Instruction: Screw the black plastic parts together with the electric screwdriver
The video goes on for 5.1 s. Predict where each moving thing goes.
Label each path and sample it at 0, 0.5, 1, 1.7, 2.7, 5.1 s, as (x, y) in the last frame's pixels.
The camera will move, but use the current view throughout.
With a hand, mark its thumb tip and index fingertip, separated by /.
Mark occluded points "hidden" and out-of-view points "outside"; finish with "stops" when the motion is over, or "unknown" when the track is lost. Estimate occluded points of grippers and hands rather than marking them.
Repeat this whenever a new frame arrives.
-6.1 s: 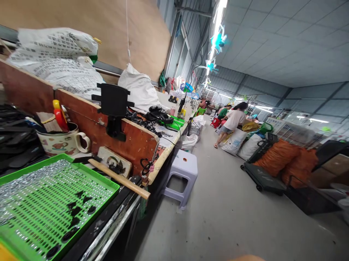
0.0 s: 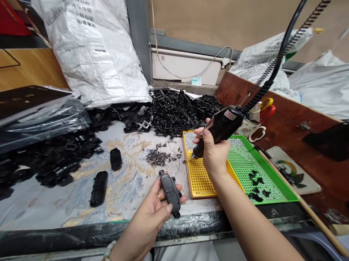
black electric screwdriver: (221, 128) (228, 128) (227, 155) (211, 172) (217, 131) (219, 165)
oblong black plastic clamp body: (170, 193) (169, 193) (168, 195) (167, 197) (170, 194) (64, 185)
left hand: (173, 198)/(168, 177) (172, 200)/(167, 177) (173, 204)/(170, 178) (176, 205)/(174, 180) (173, 199)/(171, 178) (65, 190)/(63, 176)
right hand: (204, 130)/(201, 131) (212, 129)/(211, 125) (198, 158)/(195, 137) (169, 185)/(175, 160) (202, 132)/(200, 134) (163, 215)/(162, 193)

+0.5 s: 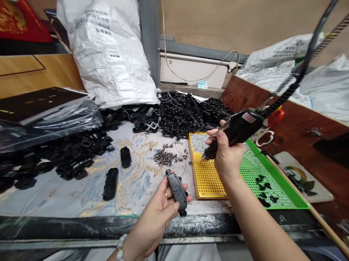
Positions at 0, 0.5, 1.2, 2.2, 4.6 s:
black electric screwdriver: (236, 130) (238, 155) (223, 169) (226, 133) (230, 163)
oblong black plastic clamp body: (177, 191) (176, 193) (175, 194) (178, 192) (82, 177)
left hand: (180, 198)/(175, 176) (181, 201)/(178, 177) (184, 203)/(181, 179) (180, 197)/(178, 177) (83, 182)/(81, 169)
right hand: (220, 131)/(219, 127) (210, 156)/(206, 138) (183, 180)/(187, 158) (211, 134)/(207, 135) (175, 208)/(175, 188)

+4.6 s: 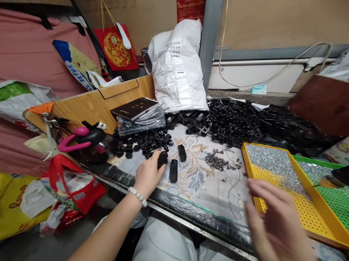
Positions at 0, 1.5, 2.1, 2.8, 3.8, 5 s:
black electric screwdriver: (339, 178) (339, 178) (339, 178) outside hidden outside
oblong black plastic clamp body: (162, 159) (207, 189) (210, 192) (247, 207) (246, 205) (240, 205)
round black plastic socket piece: hidden (217, 196) (221, 196) (251, 211) (249, 209) (245, 209)
left hand: (163, 163)/(161, 154) (212, 206)/(199, 174) (216, 210)/(204, 177) (265, 210)/(238, 189) (265, 215)/(240, 192) (257, 215)/(241, 193)
right hand: (253, 205)/(255, 186) (220, 202)/(220, 186) (221, 203)/(223, 189) outside unknown

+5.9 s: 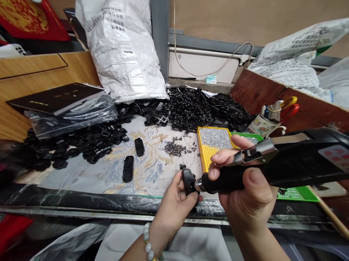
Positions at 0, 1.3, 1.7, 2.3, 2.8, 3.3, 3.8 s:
black electric screwdriver: (282, 165) (274, 189) (270, 166) (266, 143) stops
oblong black plastic clamp body: (189, 185) (197, 191) outside hidden hidden hidden hidden
round black plastic socket piece: (193, 186) (200, 192) outside hidden hidden hidden hidden
oblong black plastic shell: (128, 168) (128, 168) (128, 168) (131, 165) (143, 168) (158, 183) (157, 183)
left hand: (202, 189)/(193, 174) (196, 196)/(201, 185) outside/(76, 248) (122, 176)/(124, 159) (138, 170)/(145, 162) (152, 189)/(158, 177) (149, 190)/(155, 179)
right hand: (249, 166)/(237, 140) (274, 179)/(251, 137) unknown

